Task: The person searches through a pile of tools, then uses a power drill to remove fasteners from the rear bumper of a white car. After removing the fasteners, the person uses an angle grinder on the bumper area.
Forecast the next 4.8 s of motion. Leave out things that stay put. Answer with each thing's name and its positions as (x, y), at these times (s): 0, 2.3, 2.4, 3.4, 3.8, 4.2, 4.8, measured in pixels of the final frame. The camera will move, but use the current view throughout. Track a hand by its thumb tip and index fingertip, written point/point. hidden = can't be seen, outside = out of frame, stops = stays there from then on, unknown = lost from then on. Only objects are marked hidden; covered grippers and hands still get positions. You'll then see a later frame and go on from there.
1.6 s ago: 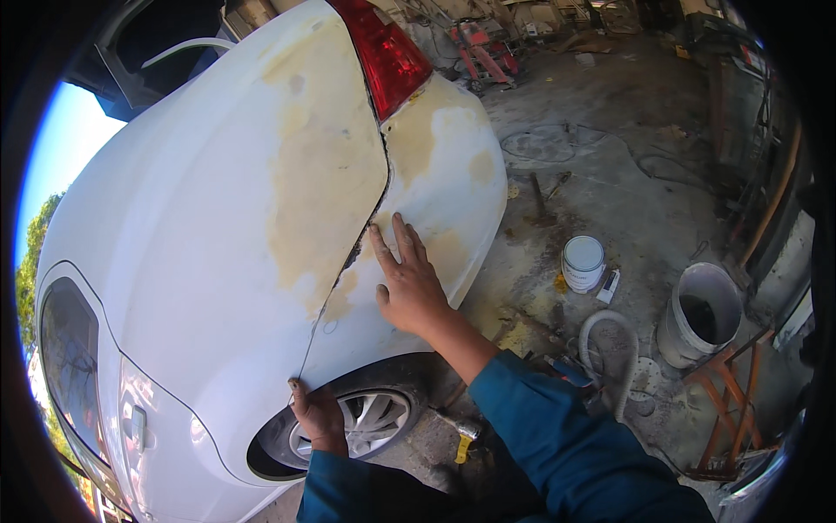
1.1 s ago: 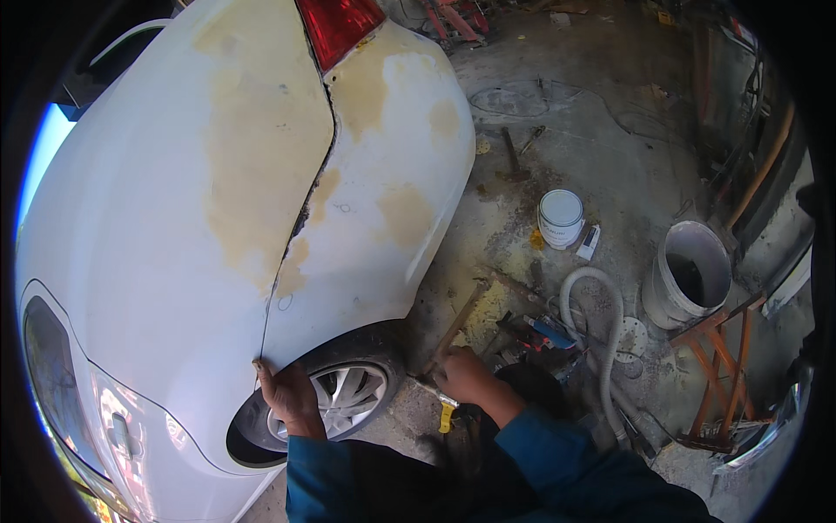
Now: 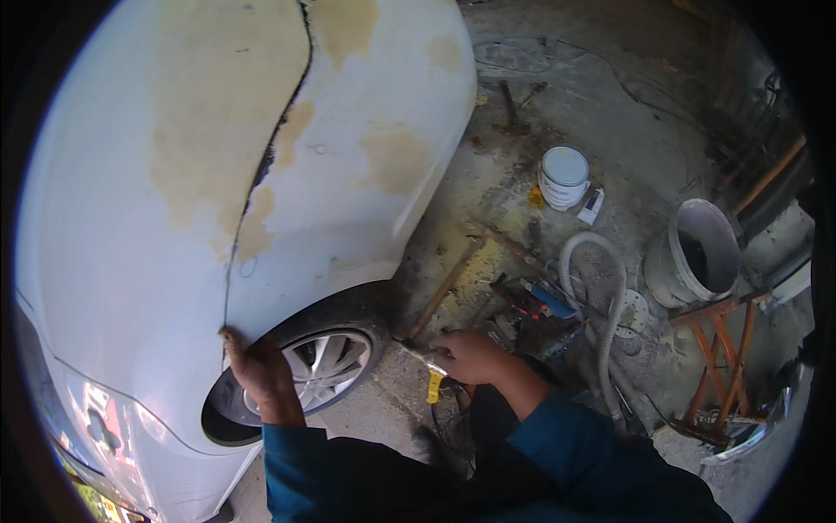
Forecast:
left hand: (222, 336)/(232, 313) (723, 501)/(703, 493) (726, 514)/(718, 493) unknown

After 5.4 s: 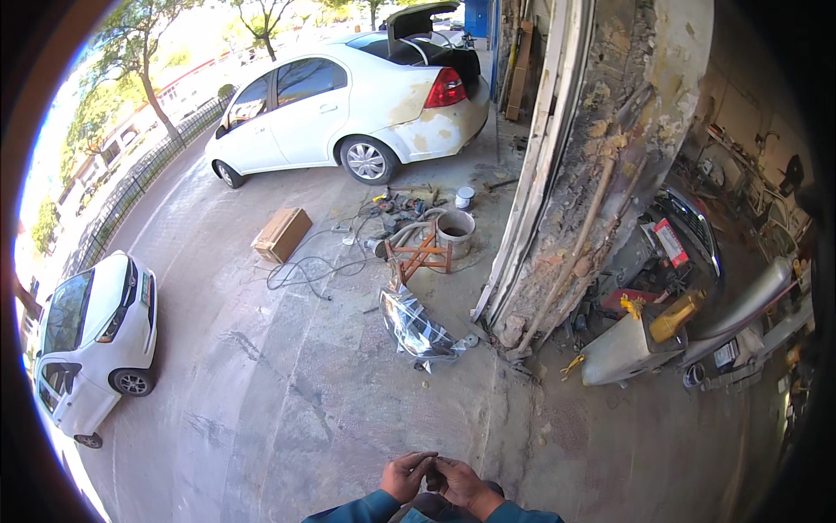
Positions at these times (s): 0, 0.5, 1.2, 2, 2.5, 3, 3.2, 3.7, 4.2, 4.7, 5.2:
teal cordless drill: hidden (387, 226) (387, 226) (387, 226) (387, 226) (405, 240) (393, 253) (422, 213) (414, 166) stops
long dark screw: (430, 459) hidden hidden (355, 152) hidden hidden hidden hidden (407, 139) stops
left hand: (429, 460)/(433, 454) (301, 453)/(305, 460) (252, 296)/(254, 303) (351, 151)/(350, 156) (400, 135)/(399, 135) (410, 134)/(410, 134) (407, 133)/(407, 132) (413, 134)/(414, 130) (407, 139)/(411, 141) stops
right hand: (437, 461)/(426, 464) (426, 366)/(426, 373) (401, 271)/(401, 275) (407, 203)/(404, 205) (399, 185)/(398, 189) (400, 229)/(405, 237) (382, 240)/(386, 242) (415, 212)/(415, 218) (405, 165)/(408, 163) stops

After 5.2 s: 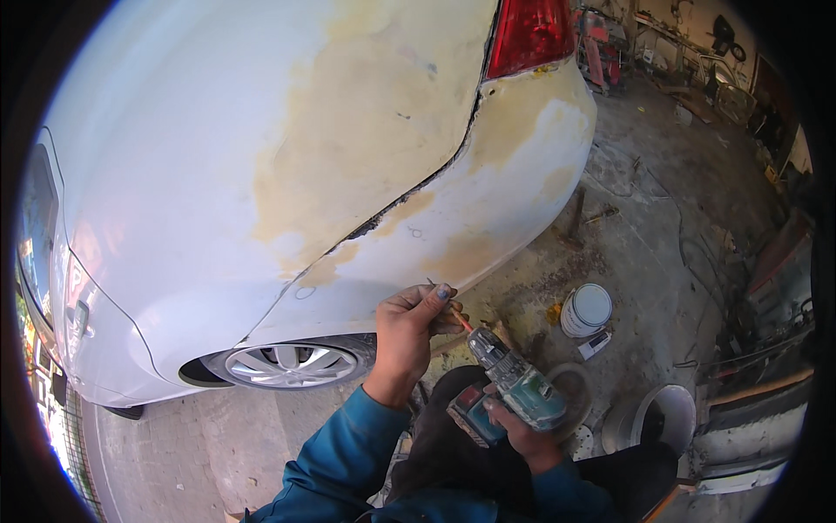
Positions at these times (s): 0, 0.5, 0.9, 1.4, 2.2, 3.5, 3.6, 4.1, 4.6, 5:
teal cordless drill: (520, 386) (510, 351) (480, 335) (471, 340) (459, 350) (516, 332) (520, 325) (526, 329) (514, 334) (505, 338)
long dark screw: (432, 285) (432, 244) (410, 225) (406, 220) (405, 218) (454, 198) (450, 192) (453, 189) (451, 193) (436, 199)
left hand: (440, 289)/(450, 296) (443, 247)/(449, 261) (420, 225)/(428, 233) (414, 219)/(425, 227) (410, 219)/(422, 224) (467, 202)/(482, 210) (463, 198)/(477, 199) (465, 192)/(482, 198) (460, 198)/(478, 203) (445, 204)/(464, 207)
right hand: (489, 404)/(488, 389) (474, 373)/(474, 361) (445, 354)/(440, 345) (429, 358)/(428, 350) (416, 361)/(418, 350) (471, 348)/(471, 332) (476, 341)/(475, 327) (479, 346)/(484, 332) (469, 350)/(474, 334) (463, 351)/(468, 340)

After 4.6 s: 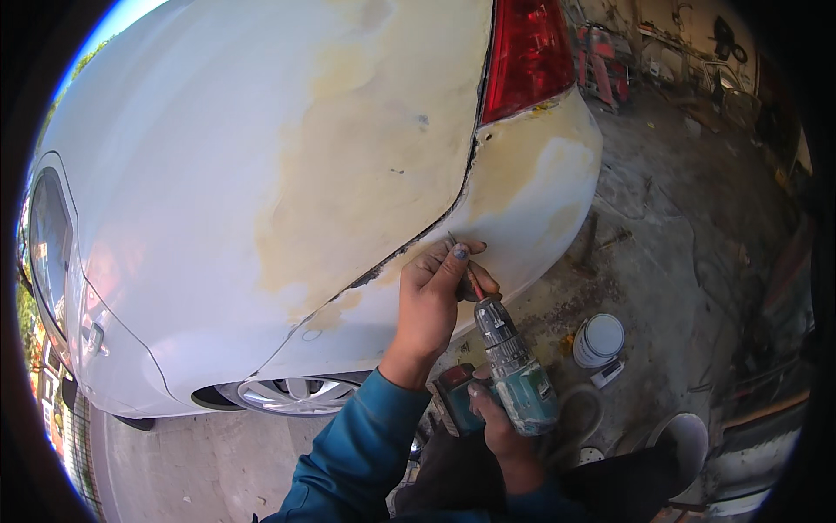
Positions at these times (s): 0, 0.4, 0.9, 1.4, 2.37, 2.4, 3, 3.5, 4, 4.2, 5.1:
teal cordless drill: (516, 377) (508, 380) (506, 381) (496, 380) (496, 386) (495, 386) (495, 389) (497, 396) (503, 403) (497, 397) (504, 411)
long dark screw: (452, 239) (437, 245) (434, 244) (432, 245) (434, 257) (434, 258) (436, 260) (441, 265) (450, 271) (447, 268) (455, 275)
left hand: (460, 245)/(479, 247) (446, 251)/(466, 252) (444, 250)/(463, 250) (439, 249)/(456, 247) (408, 247)/(424, 266) (408, 246)/(424, 265) (408, 246)/(427, 265) (410, 249)/(427, 265) (411, 251)/(429, 269) (410, 250)/(427, 269) (409, 255)/(421, 293)
right hand: (472, 391)/(477, 375) (466, 392)/(471, 381) (466, 391)/(469, 382) (454, 392)/(456, 378) (454, 394)/(456, 377) (454, 394)/(457, 377) (454, 397)/(459, 373) (457, 401)/(471, 378) (475, 401)/(485, 377) (471, 392)/(478, 366) (472, 409)/(485, 397)

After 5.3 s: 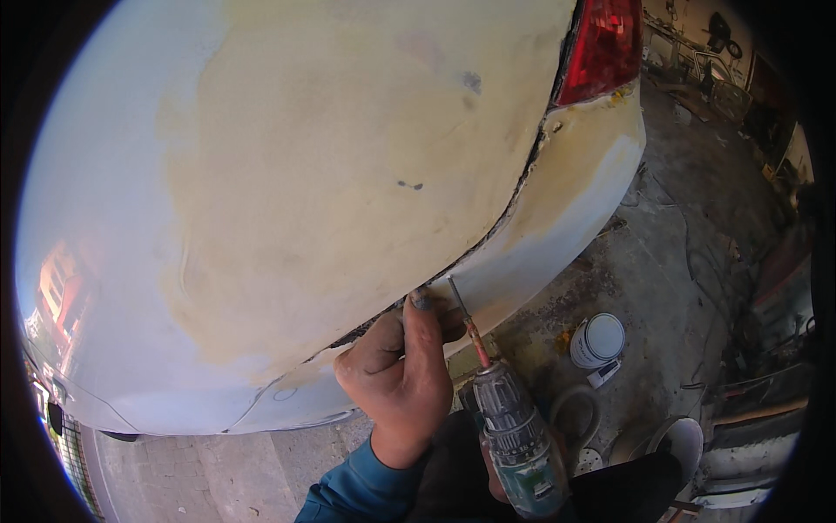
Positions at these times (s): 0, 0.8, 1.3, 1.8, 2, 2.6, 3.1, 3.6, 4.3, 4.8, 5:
long dark screw: (456, 290) (457, 292) (463, 294) (466, 293) (469, 293) (474, 295) (478, 298) (476, 300) (481, 299) (478, 291) (474, 290)
left hand: (413, 292)/(432, 341) (411, 299)/(433, 332) (416, 298)/(431, 342) (421, 300)/(434, 317) (423, 299)/(435, 315) (421, 301)/(433, 322) (426, 303)/(432, 341) stops
right hand: (481, 449)/(496, 432) (495, 450)/(509, 423) (503, 448)/(520, 417) (505, 435)/(524, 427) (504, 432)/(526, 426) (505, 429)/(528, 425) (504, 428)/(527, 424) (516, 435)/(533, 408) (522, 426)/(534, 399) (513, 431)/(533, 399) (515, 430)/(532, 398)

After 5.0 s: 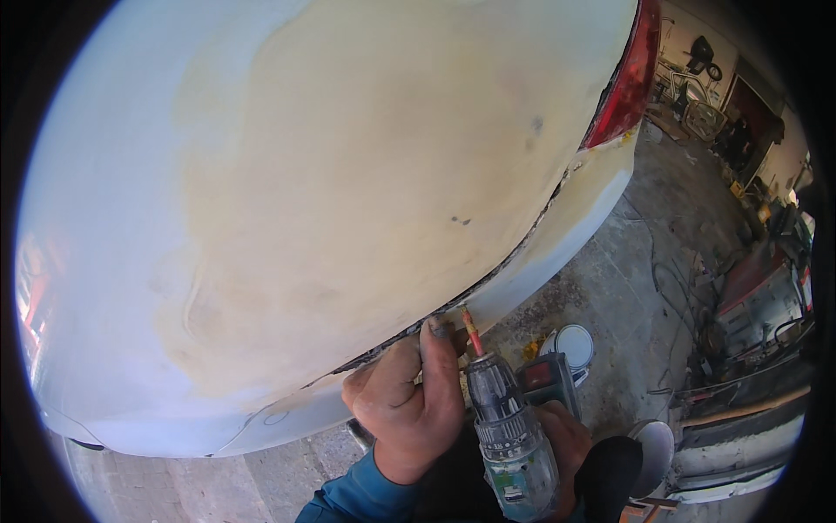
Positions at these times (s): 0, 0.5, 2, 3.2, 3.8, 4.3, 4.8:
teal cordless drill: (509, 445) (506, 442) (498, 425) (485, 423) (478, 419) (485, 412) (542, 385)
long dark screw: (465, 307) (463, 306) (457, 293) (453, 290) stops
left hand: (429, 321)/(437, 357) (431, 322)/(432, 368) (409, 312)/(413, 344) (393, 311)/(395, 353) (395, 312)/(399, 354) (396, 314)/(398, 348) (344, 337)/(355, 361)
right hand: (507, 440)/(523, 410) (509, 428)/(521, 407) (487, 437)/(504, 407) (486, 435)/(510, 401) (512, 424)/(520, 394) (514, 410)/(521, 385) (519, 407)/(536, 397)

